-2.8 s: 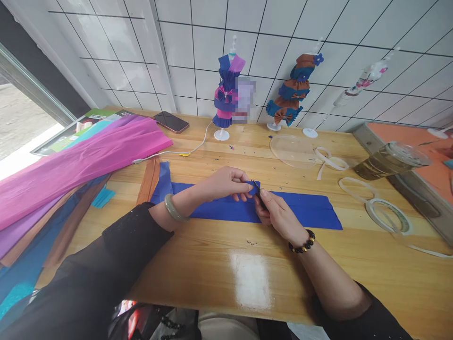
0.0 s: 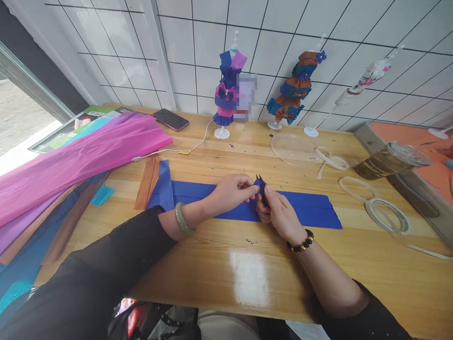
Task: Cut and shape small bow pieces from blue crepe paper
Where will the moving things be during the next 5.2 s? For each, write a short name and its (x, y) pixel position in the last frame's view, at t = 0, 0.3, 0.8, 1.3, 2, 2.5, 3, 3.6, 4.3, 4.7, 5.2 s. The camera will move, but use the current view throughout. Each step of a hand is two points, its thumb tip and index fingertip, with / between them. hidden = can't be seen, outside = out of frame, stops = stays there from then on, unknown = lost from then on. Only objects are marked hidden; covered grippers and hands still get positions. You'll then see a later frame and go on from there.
small black and yellow thread snips: (263, 190) (262, 189) (263, 189) (263, 189) (262, 189) (263, 189) (261, 188) (262, 189) (261, 193) (258, 196) (252, 197)
small blue crepe paper piece: (258, 185) (258, 186) (259, 186) (259, 186) (259, 188) (258, 188) (258, 188) (258, 189) (257, 189) (252, 191) (249, 192)
left hand: (261, 189)/(256, 196) (259, 190)/(256, 197) (260, 191)/(257, 197) (261, 191)/(254, 197) (262, 191)/(254, 198) (258, 190)/(258, 188) (260, 189)/(255, 193) (260, 190)/(253, 192) (254, 193)/(251, 194) (248, 194)/(248, 196) (243, 199)/(243, 201)
right hand: (265, 186)/(261, 204) (265, 186)/(261, 204) (265, 187)/(262, 205) (265, 186)/(263, 206) (265, 186)/(263, 204) (266, 185)/(263, 202) (264, 186)/(262, 203) (265, 187)/(261, 205) (264, 188)/(262, 208) (259, 192)/(259, 210) (256, 198)/(257, 214)

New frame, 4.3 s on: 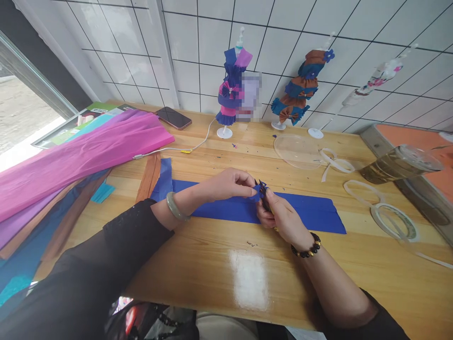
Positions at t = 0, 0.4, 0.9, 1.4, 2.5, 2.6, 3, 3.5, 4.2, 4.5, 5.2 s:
small black and yellow thread snips: (263, 195) (260, 198) (254, 199) (252, 197) (279, 188) (287, 182) (268, 194) (283, 187) (290, 187) (283, 187) (286, 187)
small blue crepe paper piece: (259, 191) (254, 192) (251, 193) (249, 195) (246, 188) (245, 197) (246, 202) (252, 196) (257, 189) (254, 186) (254, 186)
left hand: (256, 194)/(253, 196) (250, 196)/(249, 198) (244, 200)/(245, 202) (245, 200)/(243, 202) (243, 196)/(241, 197) (243, 198)/(242, 200) (244, 209)/(243, 211) (252, 200)/(252, 200) (261, 191)/(255, 197) (258, 187)/(252, 191) (258, 188)/(252, 191)
right hand: (266, 190)/(264, 210) (262, 194)/(260, 212) (258, 200)/(258, 216) (256, 200)/(260, 218) (279, 183)/(267, 190) (274, 184)/(271, 181) (248, 204)/(253, 187) (260, 194)/(267, 180) (267, 189)/(275, 177) (261, 192)/(267, 179) (261, 192)/(271, 179)

